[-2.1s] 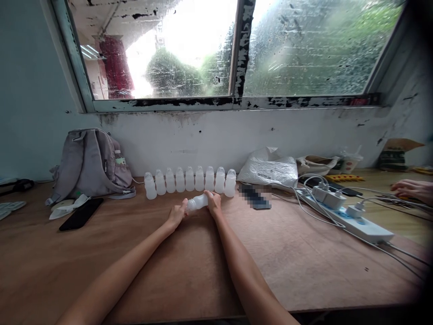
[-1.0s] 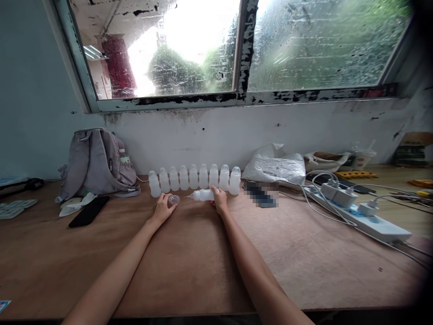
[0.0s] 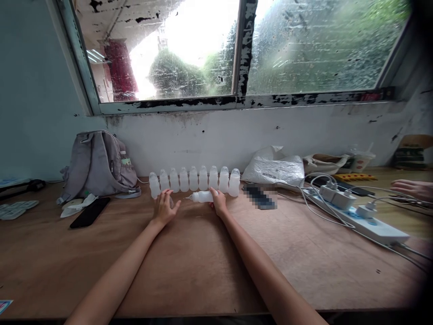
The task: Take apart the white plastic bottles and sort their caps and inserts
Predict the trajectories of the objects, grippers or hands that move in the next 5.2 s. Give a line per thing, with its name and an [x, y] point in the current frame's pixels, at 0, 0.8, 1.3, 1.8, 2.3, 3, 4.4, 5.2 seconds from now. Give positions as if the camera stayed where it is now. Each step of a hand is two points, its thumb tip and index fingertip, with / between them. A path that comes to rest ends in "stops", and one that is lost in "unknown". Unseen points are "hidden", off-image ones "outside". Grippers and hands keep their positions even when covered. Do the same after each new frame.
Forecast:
white plastic baby bottle: [205, 197] [207, 199] [207, 195] [208, 194] [207, 194] [206, 194] [144, 194] [145, 193]
left hand: [179, 202]/[174, 191] [202, 209]/[200, 205] [195, 194]/[193, 197] [190, 191]/[188, 198] [189, 192]/[188, 197] [198, 195]/[196, 190] [141, 186]/[139, 184] [137, 186]/[130, 185]
right hand: [210, 188]/[208, 193] [213, 189]/[211, 193] [216, 187]/[214, 192] [217, 187]/[214, 192] [217, 187]/[215, 192] [216, 186]/[210, 192] [207, 189]/[204, 196] [199, 198]/[200, 199]

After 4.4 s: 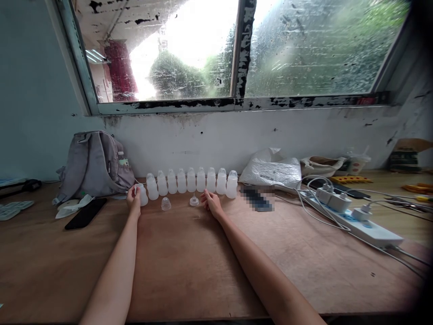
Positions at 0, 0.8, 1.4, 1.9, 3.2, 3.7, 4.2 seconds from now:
white screw ring: [194, 202] [193, 202] [194, 201] [194, 200] [201, 199] [208, 198] [220, 199]
left hand: [138, 187]/[136, 185] [135, 187]/[127, 186] [195, 199]/[195, 199] [193, 201]/[193, 200] [192, 200]/[193, 199] [197, 204]/[196, 201] [195, 205]/[195, 200]
right hand: [205, 190]/[201, 197] [197, 199]/[197, 200] [195, 204]/[196, 198] [196, 203]/[192, 195] [200, 200]/[201, 195] [207, 199]/[209, 195] [218, 201]/[219, 196]

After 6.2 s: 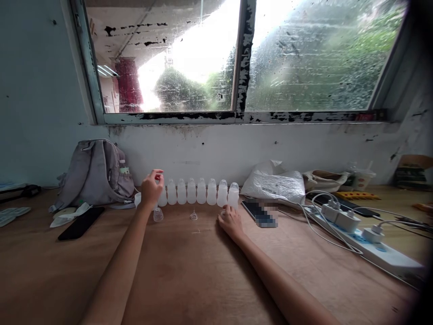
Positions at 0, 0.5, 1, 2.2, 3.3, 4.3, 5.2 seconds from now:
white plastic baby bottle: [152, 199] [153, 199] [213, 200] [237, 209] [214, 215] [213, 208] [216, 206]
clear dome bottle cap: [151, 187] [152, 187] [193, 190] hidden [167, 214] stops
white screw ring: hidden hidden [199, 193] [225, 211] [204, 217] [199, 208] [203, 203]
clear silicone nipple: hidden hidden hidden [217, 212] hidden [194, 207] [196, 201]
left hand: [163, 178]/[164, 173] [156, 187]/[152, 183] [200, 193]/[194, 184] [186, 195]/[181, 194] [207, 226]/[206, 216] [197, 198]/[194, 209] [194, 201]/[193, 202]
right hand: [222, 215]/[224, 209] [219, 212]/[223, 203] [229, 192]/[214, 194] [245, 199]/[242, 204] [221, 203]/[220, 209] [222, 200]/[217, 206] [225, 200]/[220, 206]

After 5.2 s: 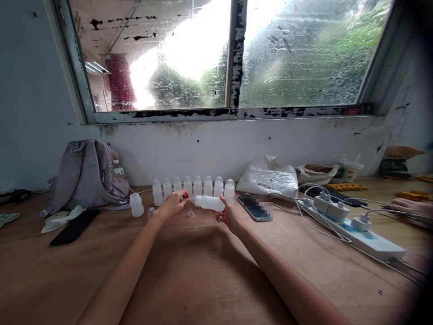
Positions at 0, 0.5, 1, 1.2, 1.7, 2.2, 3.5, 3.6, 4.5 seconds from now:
white plastic baby bottle: [212, 203] [211, 203] [210, 204] [210, 205] [210, 206] [211, 207] [175, 195] [165, 191] [147, 201]
white screw ring: [198, 200] [196, 199] [196, 200] [195, 201] [196, 203] [191, 205] [185, 222] stops
clear silicone nipple: [191, 200] [190, 198] [190, 199] [190, 200] [189, 202] [188, 204] [185, 216] stops
left hand: [190, 199]/[189, 200] [188, 196]/[189, 199] [197, 206]/[195, 198] [196, 200]/[190, 203] [193, 205]/[193, 200] [190, 199]/[183, 209] [176, 189]/[174, 182] [165, 185]/[163, 179] [149, 195]/[148, 190]
right hand: [221, 196]/[216, 203] [220, 197]/[214, 204] [219, 197]/[213, 205] [218, 198]/[210, 206] [219, 198]/[213, 207] [219, 198]/[215, 207] [210, 204]/[204, 211] [210, 205]/[206, 211] [211, 207]/[210, 211]

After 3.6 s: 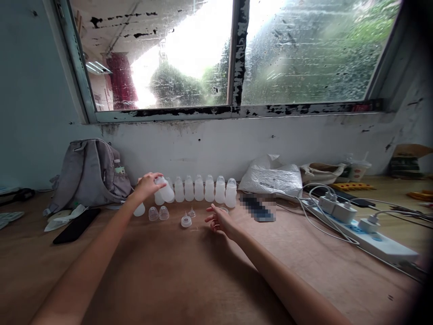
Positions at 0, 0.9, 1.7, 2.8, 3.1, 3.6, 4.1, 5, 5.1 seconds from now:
white plastic baby bottle: [166, 190] [148, 201] stops
white screw ring: [186, 221] [186, 221] [190, 227] [188, 226] [189, 226] [215, 215] stops
clear silicone nipple: [186, 216] [186, 216] [193, 225] [200, 215] [196, 213] stops
white plastic baby bottle: [159, 198] [159, 198] [159, 198] [159, 198] [159, 198] [159, 198] [159, 198] [166, 184] [179, 193]
left hand: [166, 184]/[164, 178] [150, 194]/[149, 189] [194, 230]/[195, 223] [192, 229]/[190, 220] [192, 229]/[190, 220] [217, 217]/[214, 206] [207, 203]/[208, 191] [165, 179]/[161, 174] [166, 188]/[164, 183]
right hand: [212, 204]/[207, 211] [213, 207]/[211, 211] [192, 229]/[194, 223] [201, 215]/[199, 210] [200, 215]/[197, 209] [225, 216]/[222, 207] [224, 218]/[217, 209] [219, 211]/[215, 203] [215, 209]/[211, 202]

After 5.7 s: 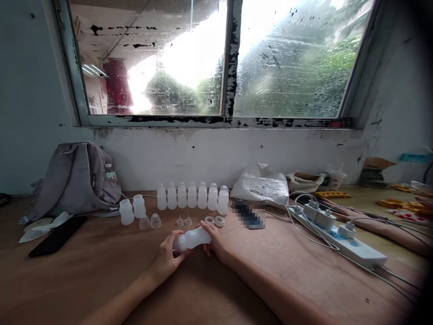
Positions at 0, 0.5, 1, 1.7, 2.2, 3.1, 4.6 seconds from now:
white plastic baby bottle: [196, 238] [198, 248] [198, 245] [207, 233] [221, 222] [207, 231] [201, 231]
clear dome bottle cap: [179, 243] [181, 256] [180, 252] [186, 239] [166, 219] stops
left hand: [186, 251]/[184, 236] [189, 263]/[187, 251] [189, 268]/[192, 259] [179, 241]/[176, 228] [168, 223]/[166, 215] [196, 242]/[197, 223] [193, 246]/[187, 234]
right hand: [203, 223]/[198, 230] [206, 230]/[207, 241] [208, 230]/[207, 236] [219, 216]/[215, 223] [231, 210]/[228, 220] [218, 217]/[213, 223] [211, 230]/[207, 222]

